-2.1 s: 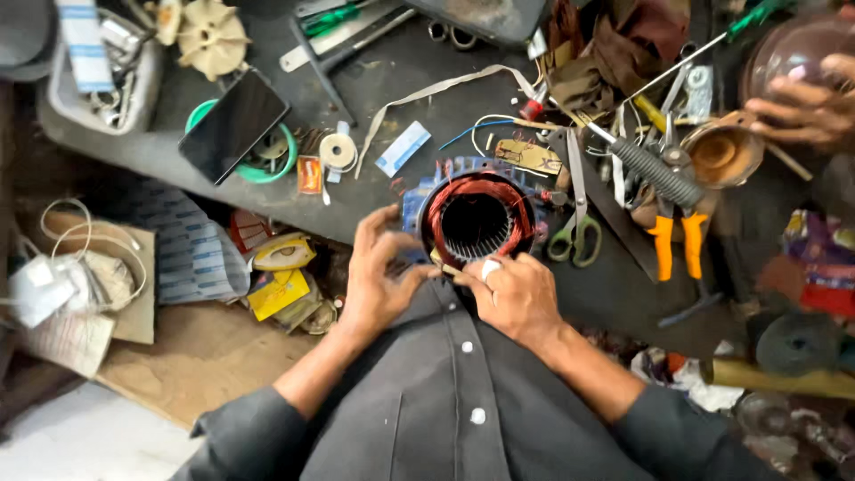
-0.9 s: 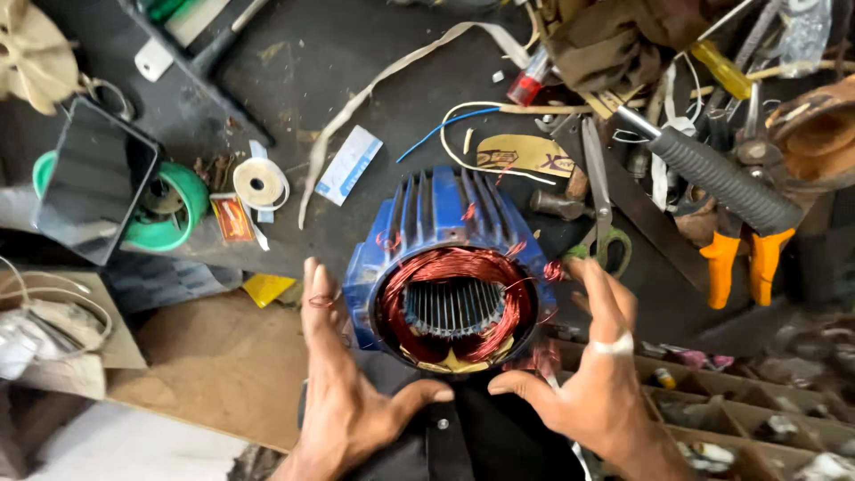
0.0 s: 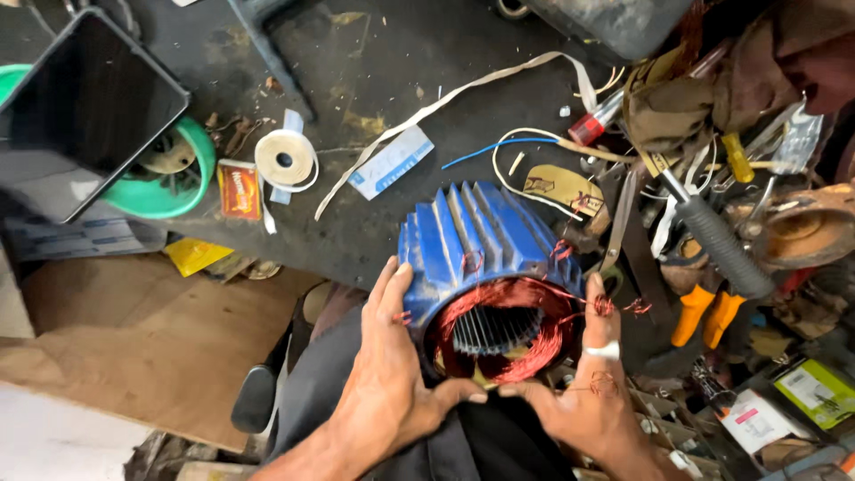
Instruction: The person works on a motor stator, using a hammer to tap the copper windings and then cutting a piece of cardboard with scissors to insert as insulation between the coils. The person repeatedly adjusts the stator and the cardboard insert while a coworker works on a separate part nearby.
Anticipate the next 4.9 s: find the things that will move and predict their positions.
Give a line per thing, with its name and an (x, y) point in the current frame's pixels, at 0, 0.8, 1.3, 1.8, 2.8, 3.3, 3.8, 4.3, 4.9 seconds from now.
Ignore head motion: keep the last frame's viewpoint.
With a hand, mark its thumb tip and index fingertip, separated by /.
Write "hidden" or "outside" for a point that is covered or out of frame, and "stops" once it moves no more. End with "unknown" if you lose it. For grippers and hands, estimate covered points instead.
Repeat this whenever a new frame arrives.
blue motor stator with copper windings: (490, 297) (491, 340) (473, 367) (473, 360) (460, 348) (461, 343) (464, 345) (471, 336) (473, 348)
red-tipped hammer with grey grip: (675, 194) (675, 194) (675, 194) (652, 214) (603, 347) (605, 314) (592, 355) (581, 340) (570, 386)
left hand: (478, 397)/(397, 273) (442, 414)/(483, 405) (460, 445)/(471, 398) (494, 415)/(486, 403) (487, 400)/(480, 405) (489, 398)/(482, 410) (494, 396)/(438, 417) (506, 401)/(485, 410) (510, 405)/(405, 400)
right hand: (505, 391)/(603, 291) (520, 417)/(498, 405) (508, 443)/(513, 441) (649, 245)/(661, 203) (664, 467)/(601, 406) (664, 438)/(608, 367) (666, 414)/(617, 341) (651, 427)/(600, 343) (633, 437)/(583, 355)

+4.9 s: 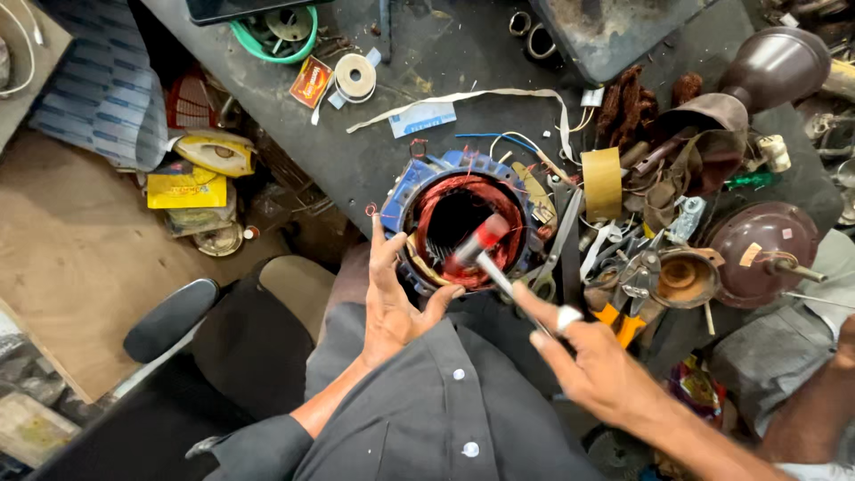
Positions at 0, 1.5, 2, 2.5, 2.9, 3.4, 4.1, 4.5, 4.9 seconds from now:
blue motor stator with copper windings: (457, 222) (453, 225) (451, 227) (449, 227) (446, 229) (444, 224) (439, 224) (433, 225) (423, 226)
red-tipped hammer with grey grip: (508, 287) (497, 285) (503, 282) (491, 276) (499, 286) (536, 268) (517, 255) (520, 262) (504, 234)
left hand: (460, 289)/(396, 233) (461, 294)/(377, 218) (466, 292)/(378, 218) (460, 294)/(376, 222) (463, 294)/(375, 218) (446, 305)/(445, 279) (437, 297)/(445, 284) stops
right hand: (545, 310)/(528, 255) (536, 323)/(516, 275) (525, 334)/(513, 284) (514, 340)/(497, 290) (524, 334)/(511, 275) (570, 330)/(550, 272) (555, 300)/(512, 242) (567, 304)/(517, 241) (567, 291)/(509, 233)

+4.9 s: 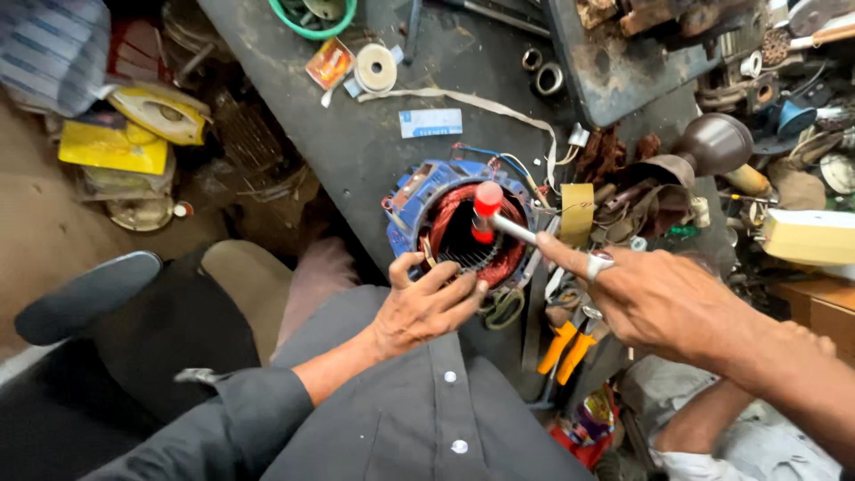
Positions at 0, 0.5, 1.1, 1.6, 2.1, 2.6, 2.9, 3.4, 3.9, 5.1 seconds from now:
blue motor stator with copper windings: (462, 224) (467, 226) (512, 232) (509, 229) (510, 235) (524, 239) (534, 233) (551, 240) (543, 229) (529, 249)
red-tipped hammer with grey grip: (534, 240) (535, 260) (561, 258) (569, 297) stops
left hand: (466, 298)/(482, 285) (469, 295)/(487, 275) (461, 276)/(466, 265) (460, 274)/(459, 265) (436, 248)/(476, 202) (437, 240)/(437, 242) (438, 242)/(462, 243) (448, 245)/(541, 176) (432, 243)/(464, 237) (426, 245)/(460, 233)
right hand: (605, 294)/(549, 238) (579, 304)/(544, 253) (542, 281)/(561, 260) (486, 278)/(476, 258) (473, 278)/(469, 255) (436, 260)/(448, 273) (437, 267)/(479, 255) (443, 269)/(549, 296) (444, 264)/(545, 277) (442, 273)/(469, 272)

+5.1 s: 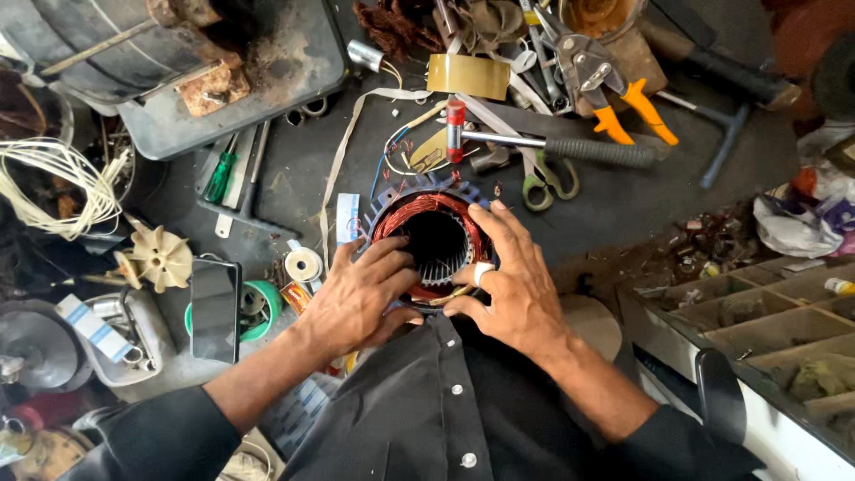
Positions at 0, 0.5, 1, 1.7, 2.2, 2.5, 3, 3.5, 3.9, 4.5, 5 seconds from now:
blue motor stator with copper windings: (430, 240) (419, 248) (411, 260) (414, 287) (414, 287) (401, 284) (401, 262) (383, 245) (391, 235) (395, 228) (407, 236)
left hand: (418, 322)/(416, 278) (411, 305)/(423, 297) (416, 308)/(425, 306) (428, 316)/(408, 290) (448, 302)/(439, 304) (439, 312)/(416, 295) (454, 284)/(442, 290) (466, 270)/(411, 262) (474, 264)/(407, 255) (459, 268)/(354, 266) (454, 279)/(355, 271)
right hand: (446, 315)/(455, 283) (458, 305)/(462, 286) (441, 322)/(455, 296) (549, 254)/(549, 233) (533, 232)/(509, 205) (476, 253)/(429, 248) (484, 232)/(455, 233) (490, 240)/(422, 209) (492, 234)/(425, 211) (469, 261)/(465, 246) (454, 275)/(466, 256)

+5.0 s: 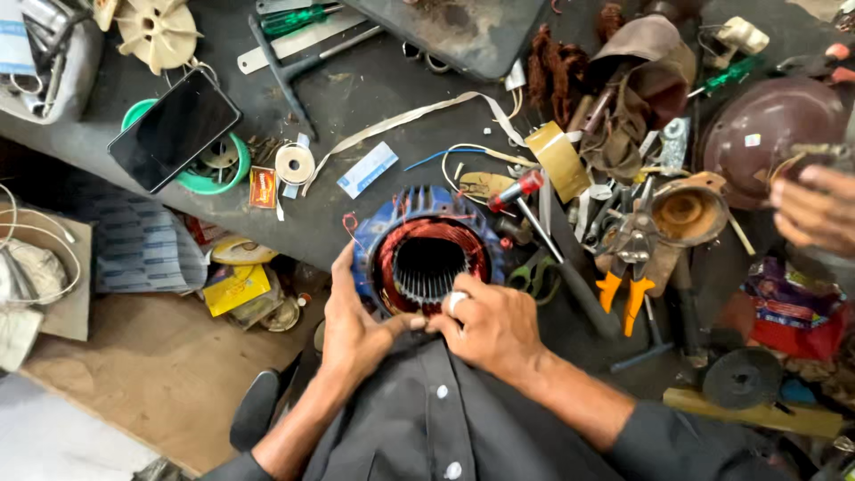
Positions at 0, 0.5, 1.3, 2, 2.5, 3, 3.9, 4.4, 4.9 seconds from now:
blue motor stator with copper windings: (427, 257) (424, 259) (422, 261) (419, 260) (417, 255) (420, 225) (423, 263) (415, 263) (392, 244)
tan cardboard piece with printed X: (485, 186) (485, 186) (485, 186) (485, 186) (485, 186) (485, 186) (485, 186) (485, 186) (451, 186)
left hand: (423, 314)/(352, 235) (416, 318)/(350, 242) (409, 317)/(347, 245) (384, 300)/(347, 245) (336, 295)/(307, 267) (406, 264)/(355, 244) (394, 272)/(387, 208) (368, 277)/(376, 168) (417, 169)/(419, 118)
right hand: (430, 314)/(452, 310) (417, 326)/(404, 280) (406, 334)/(399, 267) (416, 362)/(394, 279) (538, 275)/(531, 233) (463, 239)/(469, 187) (427, 300)/(478, 266) (535, 298)/(535, 286) (448, 194)/(449, 195)

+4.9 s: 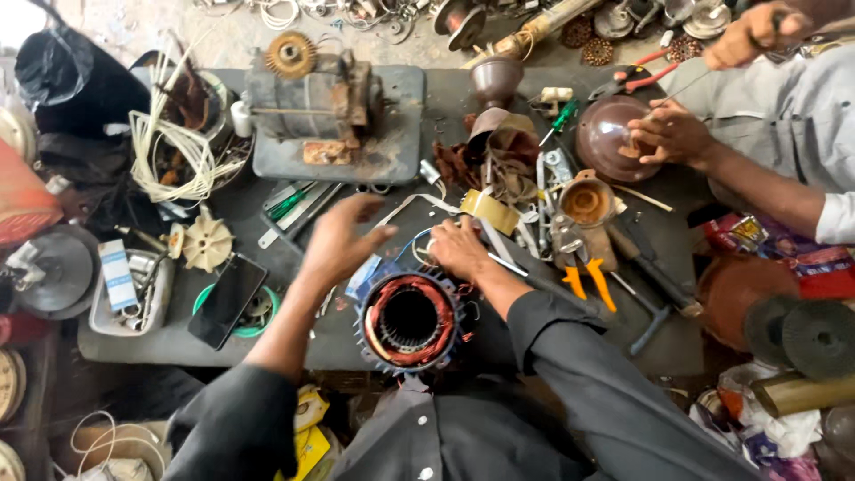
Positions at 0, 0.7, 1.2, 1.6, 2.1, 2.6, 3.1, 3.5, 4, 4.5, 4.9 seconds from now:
tan cardboard piece with printed X: (436, 249) (671, 348) (611, 290) (551, 330) (528, 321) (534, 288) (520, 263) (515, 253) (516, 241) (531, 245) (528, 251)
curved tan cardboard strip: (490, 211) (527, 207) (559, 266) (524, 287) (512, 284) (524, 263) (516, 246) (507, 234) (502, 230) (512, 233) (503, 241)
left hand: (388, 232)/(377, 203) (514, 196)/(525, 191) (532, 277)/(522, 228) (498, 281)/(496, 251) (493, 270)/(492, 244) (502, 244)/(504, 227) (496, 228)/(492, 214) (486, 216)/(479, 205) (473, 213)/(466, 203) (471, 221)/(459, 211) (469, 240)/(461, 224)
right hand: (435, 254)/(437, 255) (650, 320)/(647, 313) (574, 254)/(580, 225) (522, 290)/(534, 232) (524, 299)/(538, 258) (537, 287)/(562, 242) (531, 272)/(557, 221) (528, 276)/(551, 228) (538, 281)/(555, 238) (556, 261)/(565, 233) (561, 263)/(563, 231)

